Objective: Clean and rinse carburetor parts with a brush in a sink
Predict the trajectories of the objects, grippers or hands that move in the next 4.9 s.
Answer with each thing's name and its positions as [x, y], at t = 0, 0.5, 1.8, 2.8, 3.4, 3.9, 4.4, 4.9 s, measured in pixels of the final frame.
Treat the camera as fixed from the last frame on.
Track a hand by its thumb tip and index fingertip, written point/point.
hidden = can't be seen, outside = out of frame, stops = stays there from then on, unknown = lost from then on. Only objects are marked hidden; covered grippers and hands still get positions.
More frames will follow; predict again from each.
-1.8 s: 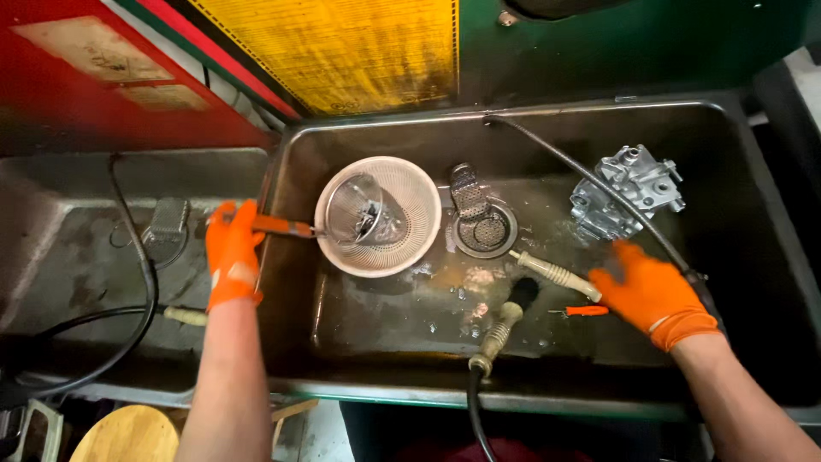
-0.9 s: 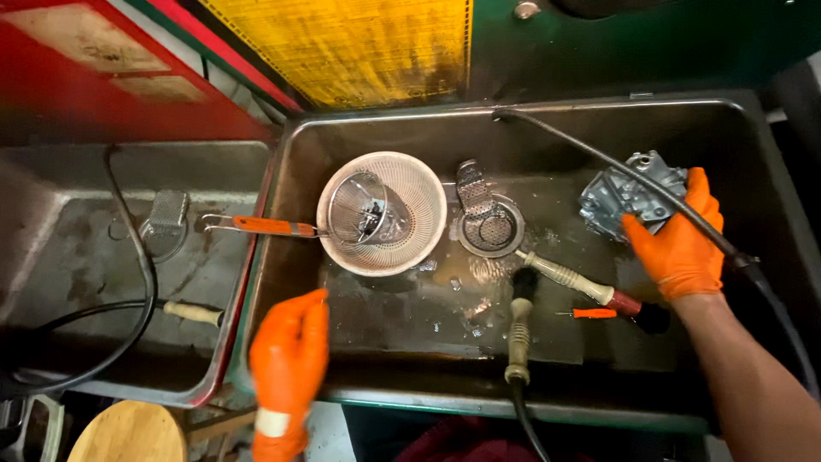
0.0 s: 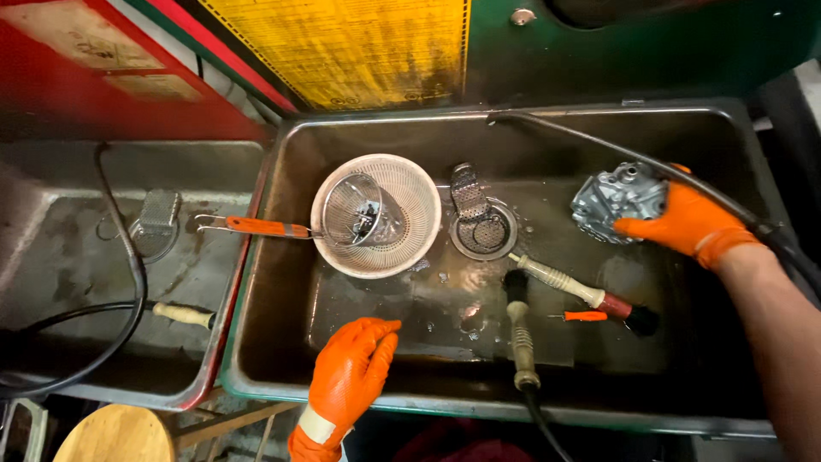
large silver carburetor body: [629, 200] [581, 243] [484, 245] [609, 220] [625, 226] stops
small silver carburetor float bowl: hidden hidden [461, 196] [348, 309] [398, 292] [407, 271] [415, 281] [426, 266]
beige-handled brush on black hose: [521, 331] [521, 331] [521, 331] [521, 331] [521, 331] [551, 318] [548, 319] [541, 329]
left hand: [390, 340]/[395, 331] [530, 279]/[525, 210] [477, 226]/[463, 159] [292, 311]/[356, 265] [348, 281]/[380, 248] [378, 259]/[383, 235] [387, 251]/[402, 227] [403, 233]/[419, 225]
right hand: [617, 229]/[633, 188] [590, 280]/[586, 215] [492, 278]/[489, 223] [595, 198]/[654, 217] [544, 311]/[501, 274] [461, 298]/[454, 258] [448, 299]/[439, 250] [445, 306]/[436, 259]

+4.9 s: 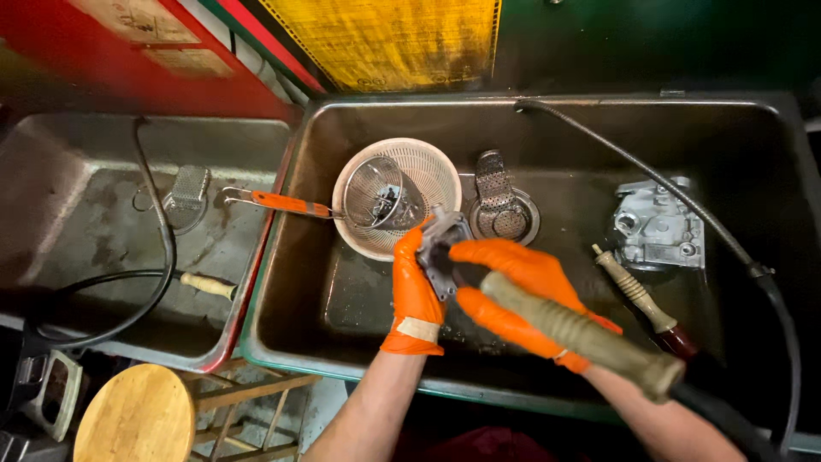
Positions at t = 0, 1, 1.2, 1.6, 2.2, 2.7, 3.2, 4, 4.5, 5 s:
small silver carburetor float bowl: [444, 253] [436, 254] [425, 251] [429, 259] [435, 265] [426, 253] [417, 254] [409, 241] [408, 245] [426, 254]
beige-handled brush on black hose: [558, 321] [541, 298] [524, 318] [529, 320] [552, 293] [552, 311] [543, 299] [557, 298] [532, 303] [516, 311]
left hand: [423, 219]/[439, 211] [412, 226]/[429, 224] [390, 222]/[411, 216] [388, 228]/[408, 220] [406, 231]/[420, 227] [403, 229]/[425, 228] [387, 235]/[403, 221] [381, 217]/[398, 203] [378, 224]/[394, 210] [391, 217]/[413, 218]
right hand: [462, 292]/[455, 245] [455, 273]/[445, 232] [459, 286]/[448, 246] [464, 286]/[453, 250] [482, 270]/[469, 237] [476, 278]/[464, 249] [476, 272]/[462, 256] [472, 273]/[469, 242] [470, 269]/[460, 246] [461, 282]/[458, 244]

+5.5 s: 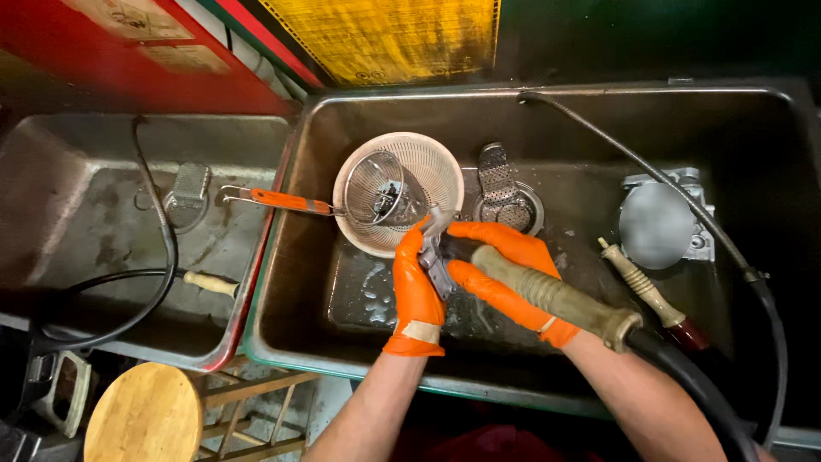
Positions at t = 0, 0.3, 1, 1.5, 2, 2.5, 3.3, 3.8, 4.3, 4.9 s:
small silver carburetor float bowl: [436, 252] [434, 245] [434, 247] [425, 240] [417, 236] [422, 235] [425, 235] [428, 235] [429, 246] [430, 248]
beige-handled brush on black hose: [536, 287] [533, 273] [534, 277] [546, 289] [528, 317] [543, 319] [521, 332] [532, 334] [546, 333] [552, 338]
left hand: [416, 216]/[431, 211] [410, 223]/[425, 228] [414, 207]/[430, 225] [392, 194]/[409, 219] [386, 216]/[390, 198] [400, 215]/[404, 200] [403, 219]/[409, 206] [413, 205]/[403, 190] [422, 217]/[414, 189] [403, 219]/[415, 224]
right hand: [455, 269]/[450, 228] [452, 262]/[447, 219] [452, 270]/[443, 227] [456, 282]/[445, 237] [469, 305]/[454, 260] [470, 305]/[454, 257] [460, 309]/[443, 261] [473, 312]/[453, 264] [470, 297]/[462, 258] [470, 294]/[470, 254]

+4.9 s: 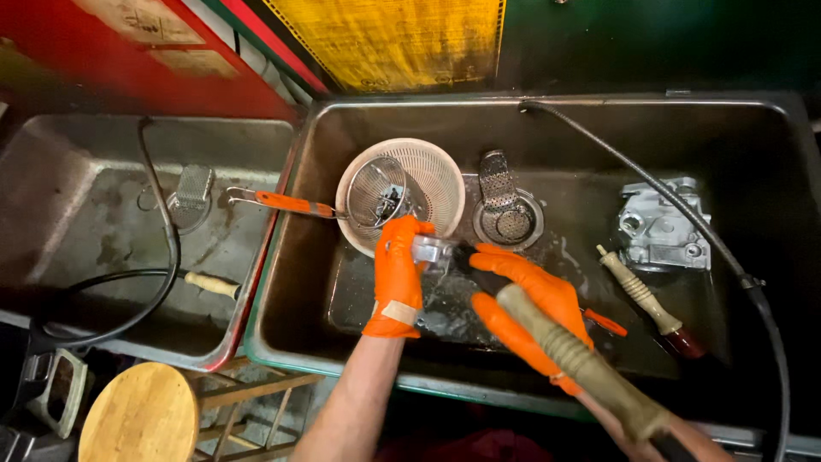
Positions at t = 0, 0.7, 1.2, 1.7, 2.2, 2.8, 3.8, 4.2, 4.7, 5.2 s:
small silver carburetor float bowl: [436, 253] [430, 255] [429, 252] [438, 245] [433, 251] [430, 252] [436, 250] [450, 238] stops
left hand: [410, 224]/[422, 229] [398, 224]/[407, 231] [393, 222]/[406, 239] [423, 211]/[423, 222] [402, 217]/[418, 226] [402, 224]/[412, 237] [419, 221]/[421, 232] [441, 221]/[434, 232] [431, 229]/[446, 225] [425, 230]/[432, 233]
right hand: [477, 298]/[477, 259] [489, 300]/[486, 261] [473, 297]/[479, 257] [499, 290]/[494, 245] [478, 300]/[480, 255] [479, 303]/[483, 257] [488, 301]/[470, 263] [473, 307]/[496, 254] [485, 302]/[484, 262] [489, 291]/[492, 246]

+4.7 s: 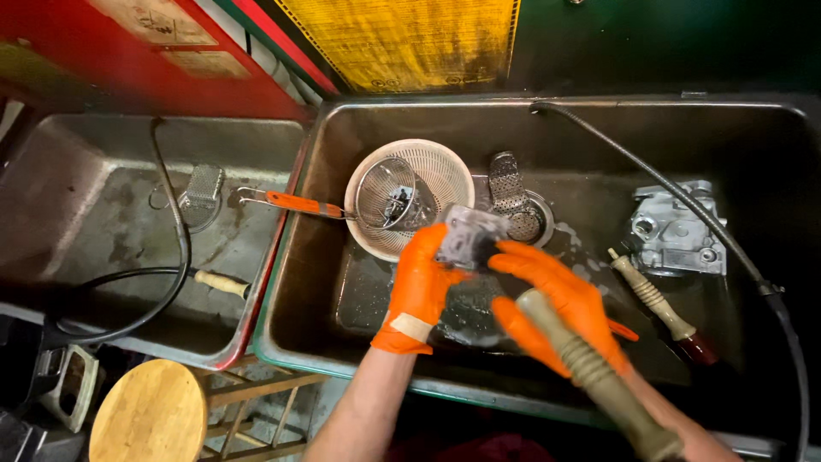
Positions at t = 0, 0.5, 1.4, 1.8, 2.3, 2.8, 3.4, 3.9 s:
small silver carburetor float bowl: [470, 239] [463, 241] [467, 250] [479, 270] [469, 255] [464, 248] [480, 241] [480, 240]
beige-handled brush on black hose: [572, 349] [581, 339] [591, 324] [590, 324] [600, 327] [601, 351] [612, 322] [586, 356]
left hand: [442, 229]/[457, 226] [435, 231]/[442, 234] [444, 247]/[448, 236] [457, 260]/[465, 253] [444, 252]/[436, 237] [443, 258]/[455, 235] [475, 271]/[470, 242] [482, 272]/[477, 248]
right hand: [496, 305]/[496, 264] [500, 294]/[504, 248] [517, 280]/[521, 243] [516, 276]/[525, 236] [500, 298]/[508, 247] [503, 295]/[508, 259] [504, 313]/[502, 263] [493, 318]/[493, 270]

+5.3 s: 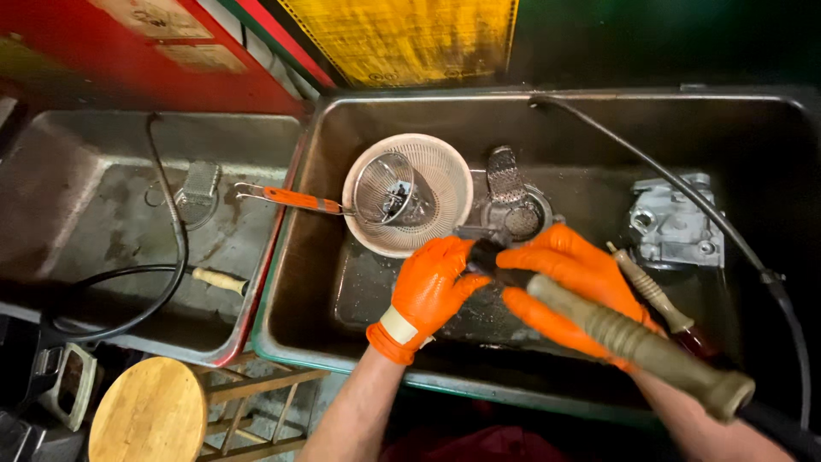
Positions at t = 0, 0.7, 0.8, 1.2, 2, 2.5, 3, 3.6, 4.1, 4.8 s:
small silver carburetor float bowl: [478, 239] [489, 249] [477, 246] [475, 239] [455, 235] [444, 223] [438, 239] [447, 234] [441, 237] [441, 246]
beige-handled brush on black hose: [607, 329] [630, 298] [619, 338] [619, 323] [568, 353] [576, 358] [572, 363] [532, 364] [530, 369] [570, 352]
left hand: [489, 277]/[482, 251] [486, 275]/[478, 246] [482, 277]/[474, 247] [478, 269]/[467, 237] [440, 239]/[441, 235] [413, 209]/[421, 205] [394, 227]/[411, 218] [414, 231]/[424, 215] [440, 249]/[427, 226] [418, 243]/[428, 236]
right hand: [513, 305]/[506, 257] [540, 271]/[539, 230] [514, 303]/[510, 256] [516, 295]/[514, 251] [492, 306]/[486, 272] [484, 317]/[483, 276] [490, 314]/[488, 280] [480, 315]/[472, 283] [474, 318]/[472, 283] [479, 303]/[478, 272]

